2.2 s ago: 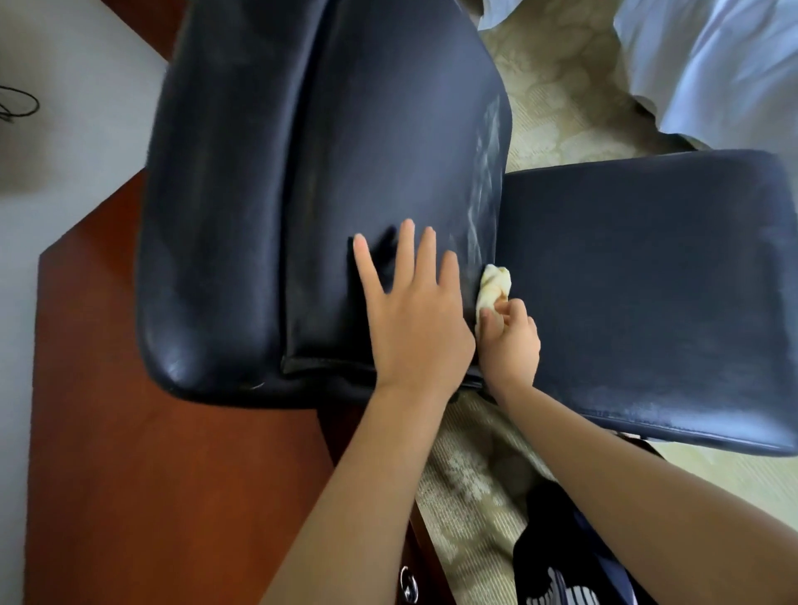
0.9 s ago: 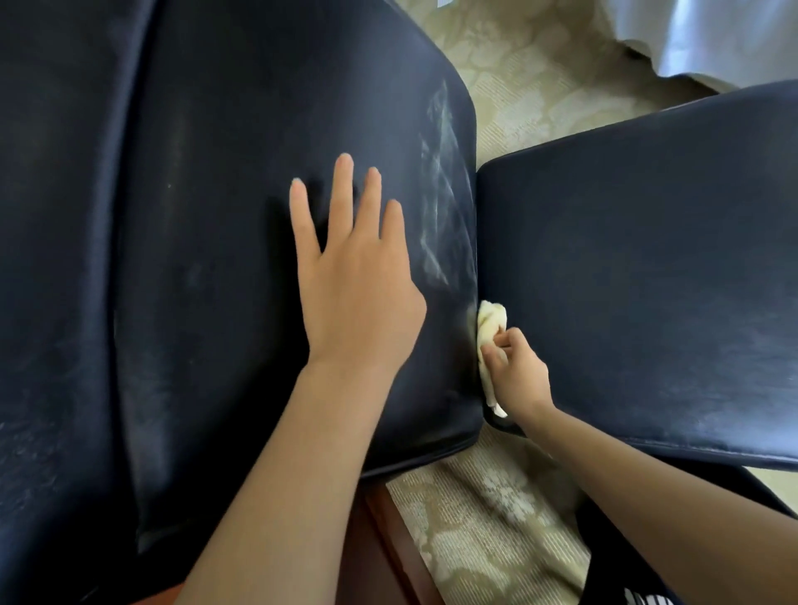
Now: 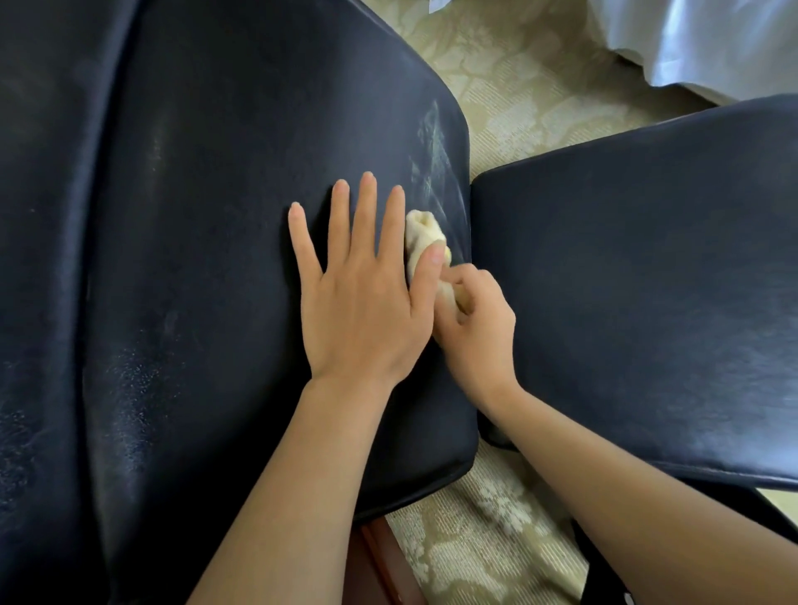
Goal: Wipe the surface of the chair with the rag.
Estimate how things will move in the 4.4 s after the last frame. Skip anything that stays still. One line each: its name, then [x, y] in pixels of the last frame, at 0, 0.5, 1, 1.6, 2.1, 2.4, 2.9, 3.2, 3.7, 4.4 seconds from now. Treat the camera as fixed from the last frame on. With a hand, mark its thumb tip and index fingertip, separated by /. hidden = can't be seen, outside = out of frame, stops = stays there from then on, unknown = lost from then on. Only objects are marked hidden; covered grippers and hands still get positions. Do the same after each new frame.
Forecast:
pale yellow rag: [425, 243] [481, 311] [414, 155] [479, 254] [457, 154] [382, 55] [477, 204] [476, 212] [392, 7] [474, 204]
black leather swivel chair: [430, 312] [433, 286] [425, 285] [430, 266] [424, 239] [419, 235] [419, 237] [438, 219] [419, 194] [411, 201]
left hand: [431, 235]/[386, 180] [395, 269]/[379, 191] [387, 266]/[374, 188] [388, 254]/[384, 189] [386, 209]/[388, 132] [385, 205]/[376, 128] [382, 206]/[372, 130] [396, 183]/[391, 125] [402, 100]/[379, 11] [401, 109]/[392, 39]
right hand: [433, 287]/[435, 287] [483, 307]/[481, 309] [410, 182]/[413, 179] [479, 263]/[476, 268] [457, 152]/[456, 157] [385, 82]/[391, 72] [477, 207]/[475, 214] [475, 199]/[472, 202] [394, 31]/[394, 13] [466, 198]/[456, 216]

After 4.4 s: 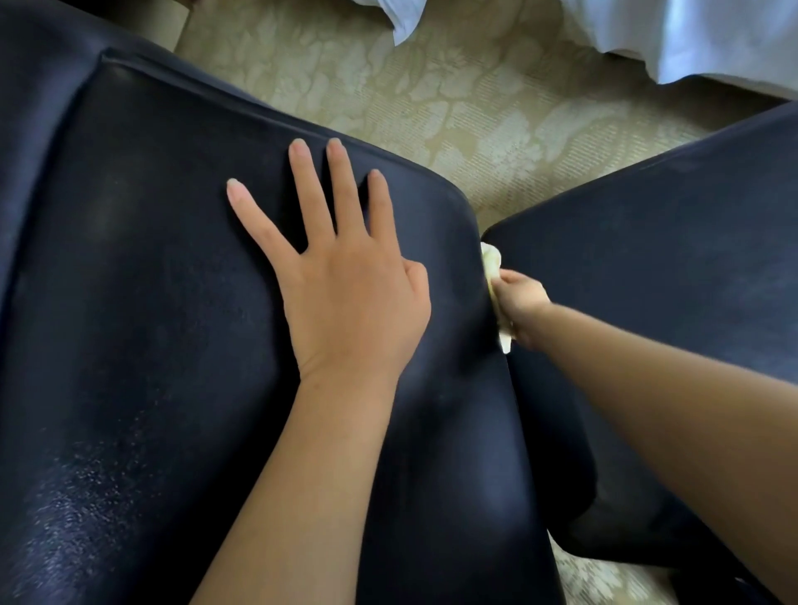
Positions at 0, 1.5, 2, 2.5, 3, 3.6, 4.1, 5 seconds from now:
pale yellow rag: [494, 281] [514, 394] [562, 534] [428, 382] [501, 341] [552, 550] outside outside
black leather swivel chair: [430, 355] [454, 372] [493, 478] [499, 574] [487, 510] [439, 594] outside outside
left hand: [396, 250]/[368, 163] [422, 278]/[406, 209] [474, 505]/[461, 400] [444, 576]/[421, 456] [440, 555]/[420, 429] outside outside outside
right hand: [483, 274]/[476, 297] [506, 392]/[500, 388] [551, 562]/[544, 525] [437, 418]/[429, 393] [507, 372]/[499, 357] [554, 542]/[535, 530] outside outside

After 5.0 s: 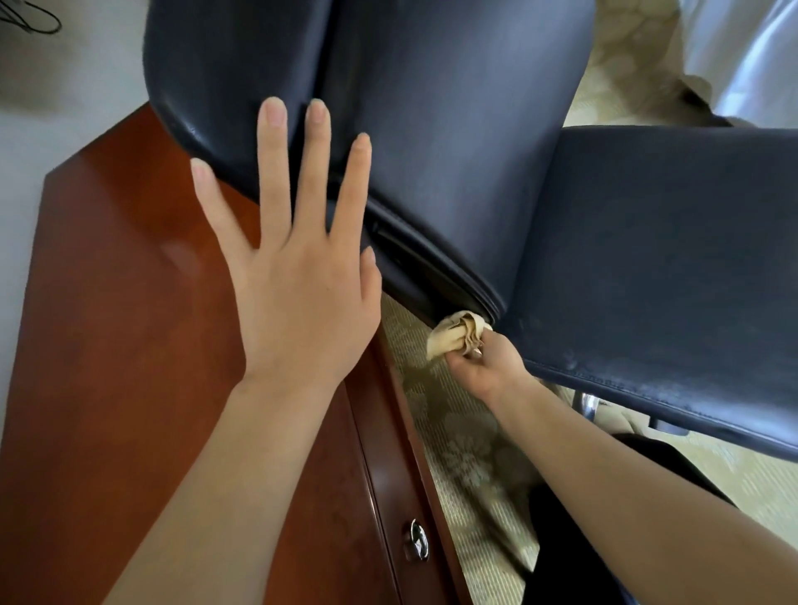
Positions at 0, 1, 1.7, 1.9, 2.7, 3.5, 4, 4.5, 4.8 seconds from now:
pale yellow rag: [456, 336] [474, 332] [419, 213] [397, 115] [351, 17] outside outside outside outside
black leather swivel chair: [480, 200] [497, 179] [503, 58] [495, 53] outside outside outside outside outside
left hand: [359, 238]/[353, 130] [363, 234]/[351, 126] [200, 91]/[140, 8] [212, 155]/[140, 13] outside outside outside outside outside
right hand: [459, 327]/[450, 315] [485, 327]/[478, 317] [409, 178]/[403, 182] [385, 110]/[399, 95] [408, 52]/[355, 0] outside outside outside outside

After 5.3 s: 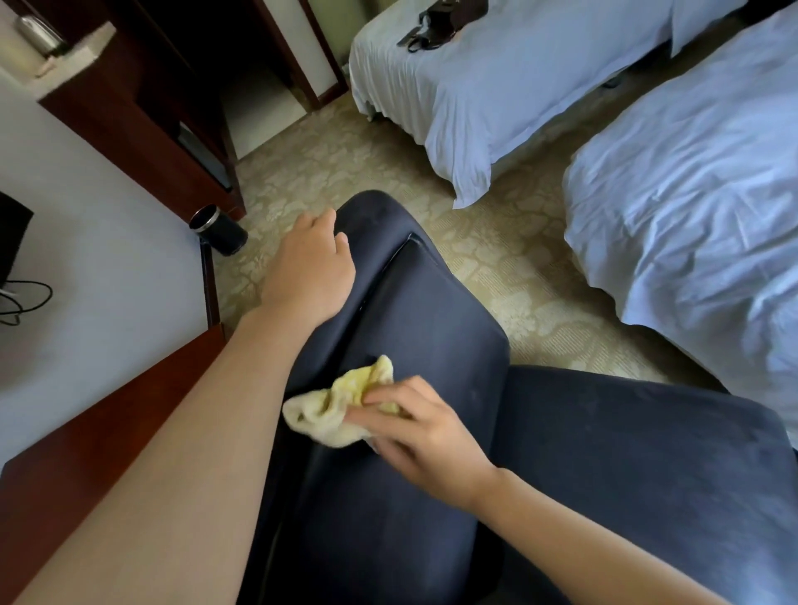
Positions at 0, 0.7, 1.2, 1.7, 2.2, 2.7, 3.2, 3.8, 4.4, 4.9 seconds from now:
pale yellow rag: [337, 405] [364, 181] [416, 218] [502, 335] [508, 369] [474, 408] [502, 402] [492, 321] [450, 291] [464, 401]
black leather swivel chair: [455, 393] [413, 410] [434, 402] [459, 402] [473, 409] [464, 419] [468, 408] [461, 406] [453, 438] [441, 584]
left hand: [337, 228]/[328, 202] [328, 244]/[316, 200] [351, 269]/[320, 209] [437, 304]/[423, 248] [431, 305]/[419, 250] [426, 306]/[420, 250] [421, 309]/[418, 254] [421, 317]/[412, 259] [413, 313]/[414, 261] [264, 436]/[244, 368]
right hand: [372, 419]/[348, 403] [367, 205]/[360, 184] [424, 238]/[422, 220] [508, 330]/[502, 329] [502, 380]/[508, 364] [472, 433]/[476, 418] [502, 385]/[494, 389] [488, 311]/[474, 310] [457, 289]/[440, 271] [469, 407]/[440, 372]

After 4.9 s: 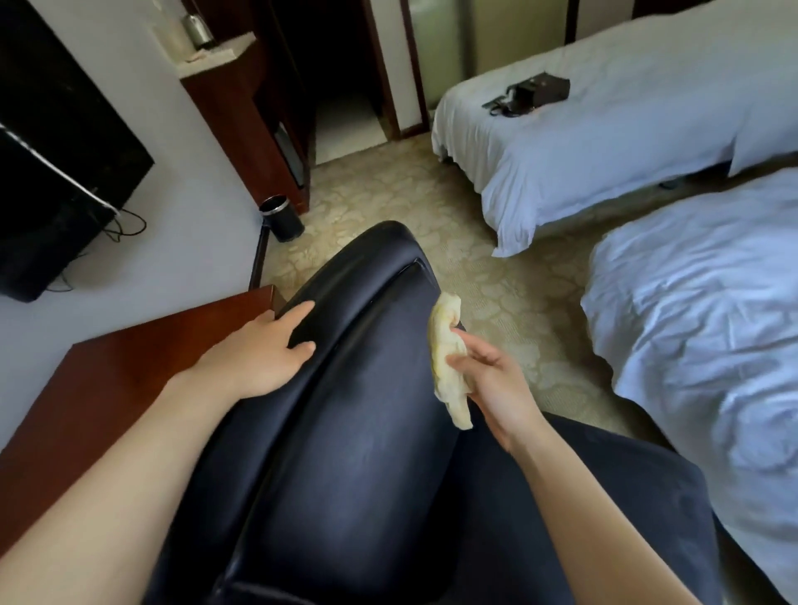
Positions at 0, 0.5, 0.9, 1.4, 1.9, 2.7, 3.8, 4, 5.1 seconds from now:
pale yellow rag: [448, 358] [384, 503] outside outside hidden hidden hidden hidden hidden
black leather swivel chair: [399, 455] outside outside hidden hidden hidden hidden hidden hidden
left hand: [311, 338]/[308, 295] [270, 415]/[266, 360] [212, 549]/[220, 473] outside unknown
right hand: [450, 363]/[436, 334] [392, 510]/[363, 481] outside outside unknown

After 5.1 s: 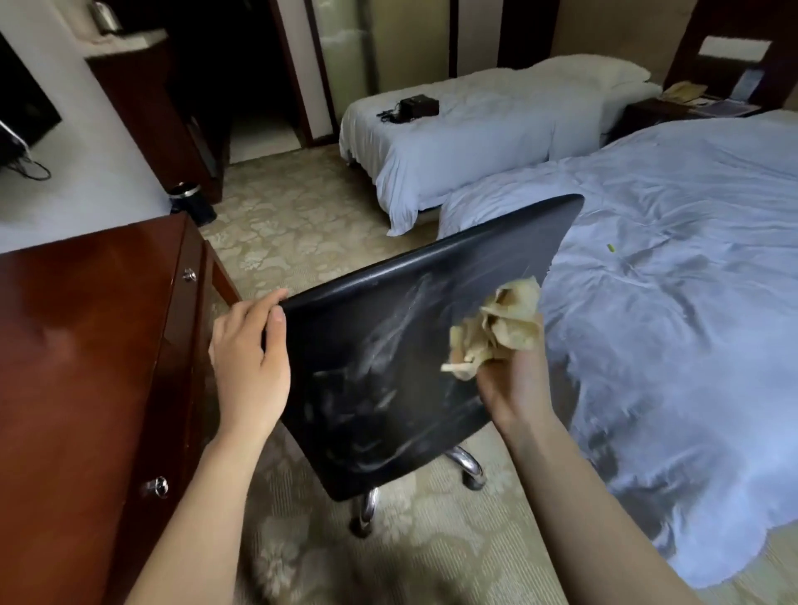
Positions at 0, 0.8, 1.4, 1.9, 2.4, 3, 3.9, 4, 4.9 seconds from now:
pale yellow rag: [496, 329] [396, 304] [423, 304] [281, 336] [250, 345] [230, 333] [279, 385] [281, 355] [277, 394]
black leather swivel chair: [405, 355] [396, 395] [378, 374] [380, 382] [375, 395] [368, 407] [369, 409] [367, 422] [375, 409]
left hand: [272, 311]/[283, 288] [249, 316]/[280, 295] [248, 322]/[280, 301] [168, 320]/[263, 300] [193, 361]/[224, 334] [235, 383]/[257, 366] [252, 406]/[257, 394] [258, 407]/[257, 396] [257, 419]/[266, 411]
right hand: [485, 310]/[488, 303] [382, 320]/[386, 300] [383, 315]/[410, 271] [297, 347]/[249, 336] [258, 372]/[215, 342] [238, 357]/[210, 329] [291, 389]/[253, 379] [293, 370]/[251, 354] [287, 411]/[260, 395]

